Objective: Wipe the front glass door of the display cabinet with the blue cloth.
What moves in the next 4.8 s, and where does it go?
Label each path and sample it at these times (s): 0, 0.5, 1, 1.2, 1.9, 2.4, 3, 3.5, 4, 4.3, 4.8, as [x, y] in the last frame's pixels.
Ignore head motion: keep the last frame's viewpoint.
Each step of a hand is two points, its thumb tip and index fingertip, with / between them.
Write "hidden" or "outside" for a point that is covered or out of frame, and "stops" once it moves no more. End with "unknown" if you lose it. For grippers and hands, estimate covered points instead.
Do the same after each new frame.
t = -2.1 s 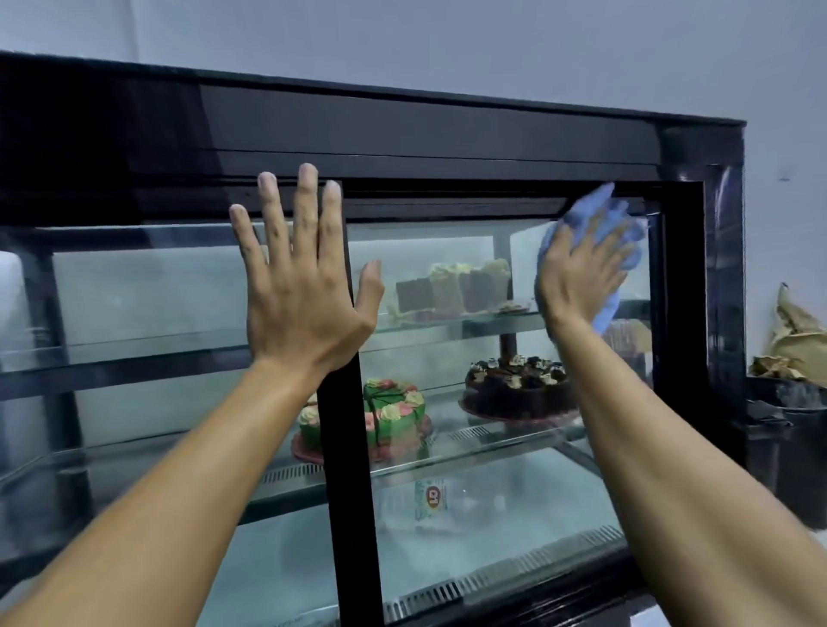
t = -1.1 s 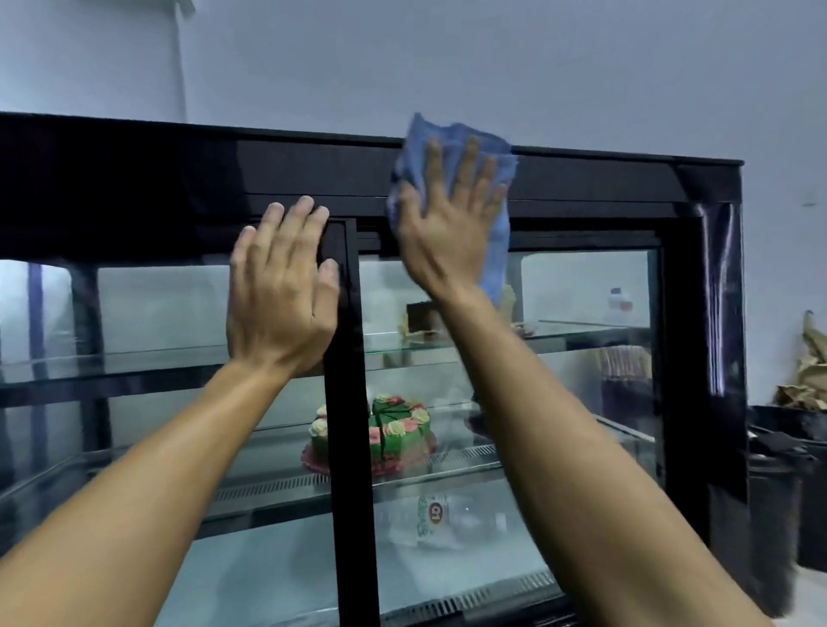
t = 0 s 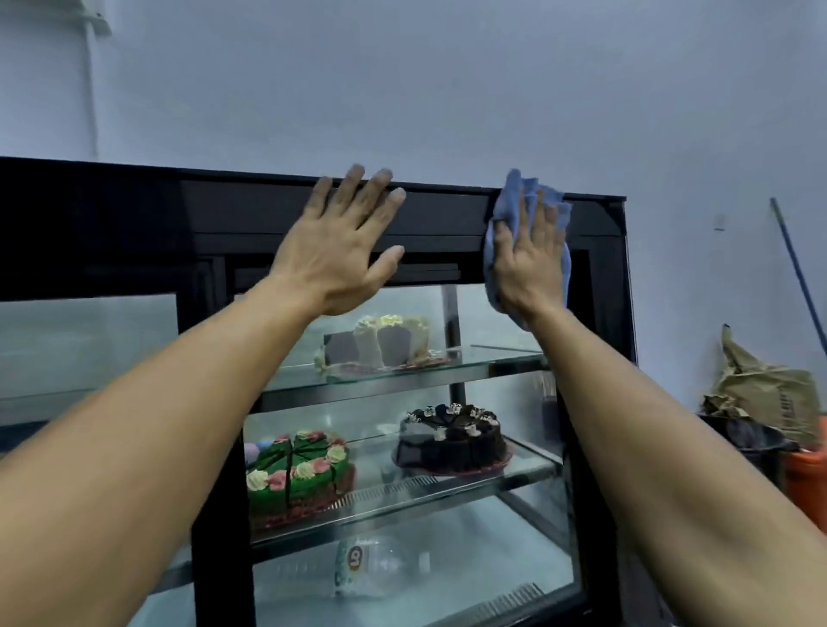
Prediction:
blue cloth: [529, 240] [526, 229] [574, 239] [571, 229] [614, 365] [612, 367] [613, 368] [621, 484] [623, 465] [634, 564] [612, 452]
left hand: [396, 243]/[394, 183] [416, 248]/[419, 200] [477, 253]/[495, 205] [476, 256]/[495, 205] [514, 350]/[529, 304] [513, 348]/[525, 303] [516, 350]/[527, 303] [515, 349]/[528, 302] [514, 351]/[524, 304] [522, 402]/[533, 358] [527, 404]/[541, 357]
right hand: [499, 228]/[526, 201] [501, 217]/[514, 177] [554, 223]/[573, 193] [554, 209]/[563, 176] [612, 341]/[638, 320] [606, 346]/[630, 323] [596, 351]/[620, 332] [610, 456]/[643, 441] [604, 440]/[634, 423] [626, 531]/[650, 520] [611, 426]/[640, 414]

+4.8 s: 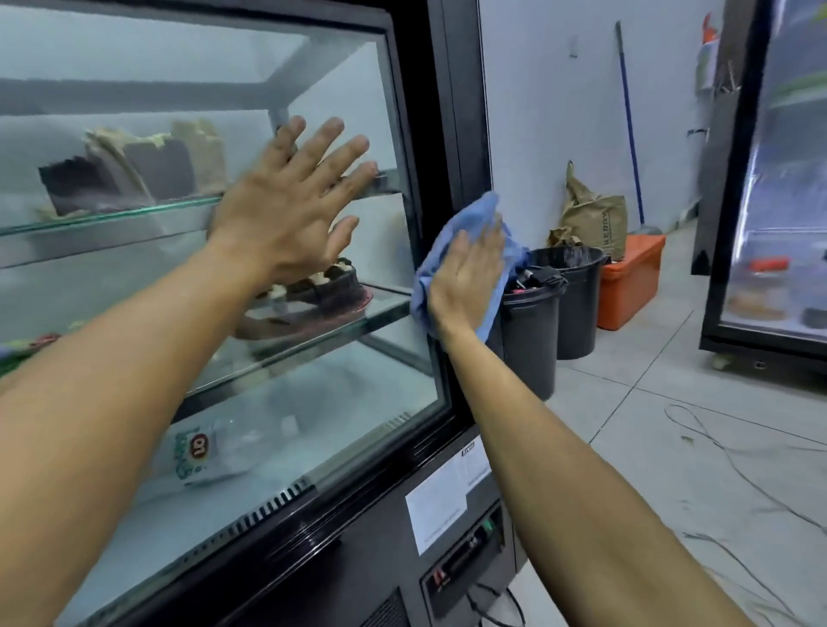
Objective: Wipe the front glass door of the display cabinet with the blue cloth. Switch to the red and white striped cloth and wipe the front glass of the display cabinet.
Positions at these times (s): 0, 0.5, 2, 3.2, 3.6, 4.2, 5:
blue cloth: [465, 268] [477, 349] outside [577, 46] [514, 84] [485, 166] [458, 199]
left hand: [358, 216]/[372, 152] [355, 210]/[369, 148] outside [513, 36]/[525, 44] [468, 67]/[477, 71] [452, 164]/[456, 170] [431, 193]/[431, 203]
right hand: [463, 239]/[492, 222] [501, 310]/[510, 319] outside [618, 11]/outside [540, 61]/[539, 60] [497, 144]/[496, 143] [466, 184]/[465, 184]

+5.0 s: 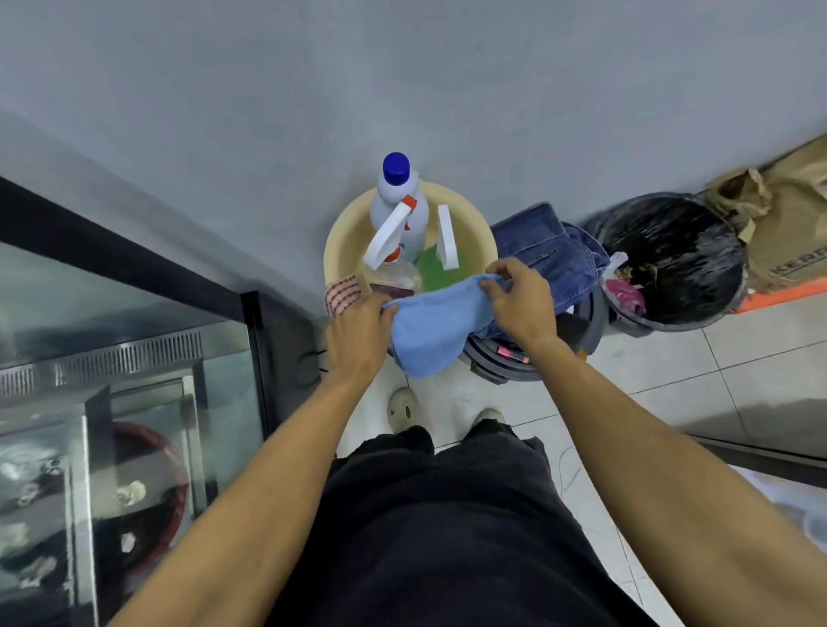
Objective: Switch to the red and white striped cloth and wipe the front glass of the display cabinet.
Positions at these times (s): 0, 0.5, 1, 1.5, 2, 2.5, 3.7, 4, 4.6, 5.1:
blue cloth: [435, 323] [439, 329] [466, 310] [466, 310] [466, 310] [466, 310] hidden hidden hidden hidden
red and white striped cloth: [345, 297] [357, 316] [346, 318] [343, 324] [281, 350] outside outside outside outside outside
left hand: [388, 301]/[385, 305] [335, 292]/[323, 277] [332, 297]/[323, 316] [319, 298]/[329, 304] [234, 352]/[232, 346] outside unknown
right hand: [487, 282]/[487, 279] [468, 326]/[461, 314] [369, 320]/[369, 340] [364, 321]/[371, 323] [281, 337]/[279, 313] outside unknown

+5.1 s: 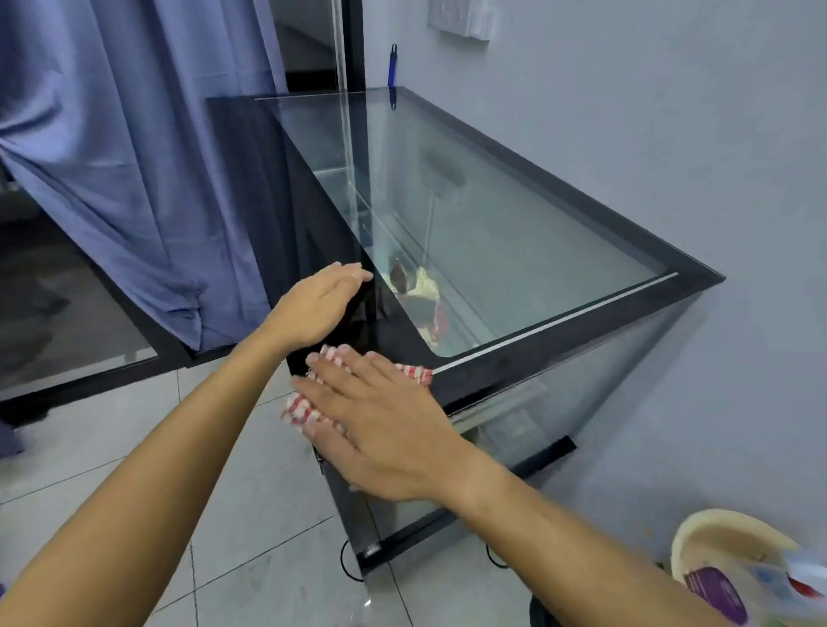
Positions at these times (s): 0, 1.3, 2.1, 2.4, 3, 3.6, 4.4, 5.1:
red and white striped cloth: [349, 387] [491, 413] [382, 473] [517, 407] [565, 374] [594, 363] [442, 449] [471, 428]
left hand: [356, 274]/[373, 280] [403, 394]/[381, 437] [404, 499]/[393, 485] [404, 499]/[393, 488] [403, 451]/[382, 439] [399, 456]/[381, 449] [394, 469]/[373, 447] [399, 464]/[380, 442]
right hand: [316, 416]/[305, 372] [457, 432]/[488, 380] [357, 497]/[336, 475] [511, 415]/[552, 381] [569, 382]/[605, 351] [602, 366]/[637, 346] [415, 471]/[424, 439] [449, 443]/[456, 418]

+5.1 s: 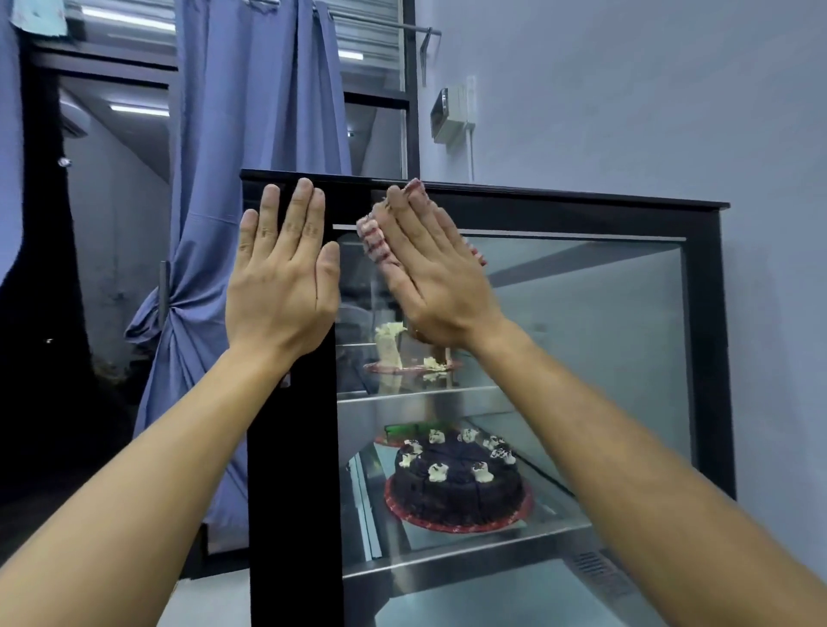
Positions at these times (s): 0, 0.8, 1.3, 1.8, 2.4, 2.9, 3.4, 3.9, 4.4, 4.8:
red and white striped cloth: [413, 237] [639, 245] [627, 241] [592, 234] [614, 241] [495, 266] [565, 260] [425, 293] [286, 346] [276, 417]
left hand: [324, 245]/[305, 189] [334, 252]/[310, 189] [343, 256]/[321, 193] [354, 259]/[325, 193] [360, 266]/[323, 193] [338, 253]/[323, 195] [342, 259]/[326, 197] [301, 254]/[339, 210] stops
right hand: [390, 258]/[389, 199] [633, 223]/[649, 208] [615, 231]/[628, 199] [588, 237]/[593, 195] [601, 235]/[619, 197] [470, 278]/[478, 227] [548, 241]/[582, 210] [401, 307]/[417, 251] [270, 378]/[241, 332] [268, 450]/[220, 415]

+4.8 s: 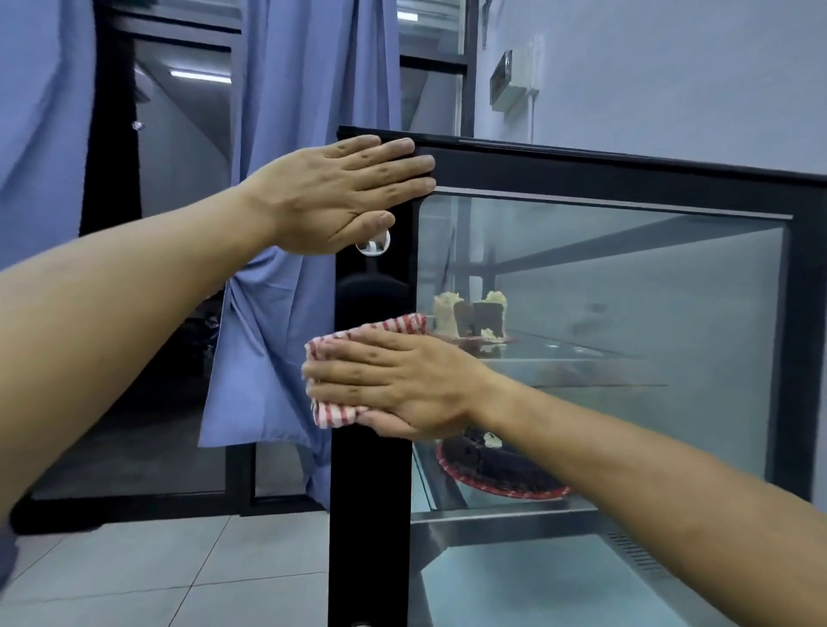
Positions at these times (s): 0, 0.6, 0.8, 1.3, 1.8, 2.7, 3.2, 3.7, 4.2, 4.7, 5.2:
red and white striped cloth: [360, 368] [493, 275] [747, 272] [711, 251] [674, 230] [775, 344] [606, 295] [424, 293] [448, 292] [660, 314] [661, 309]
left hand: [395, 212]/[433, 167] [420, 213]/[419, 156] [421, 233]/[405, 171] [427, 244]/[402, 182] [442, 264]/[436, 194] [427, 250]/[404, 188] [404, 262]/[420, 200] [389, 254]/[427, 212] [394, 253]/[427, 207] [430, 294]/[406, 231] [427, 332]/[409, 270]
right hand: [353, 397]/[311, 362] [479, 302]/[461, 252] [739, 251]/[761, 240] unknown

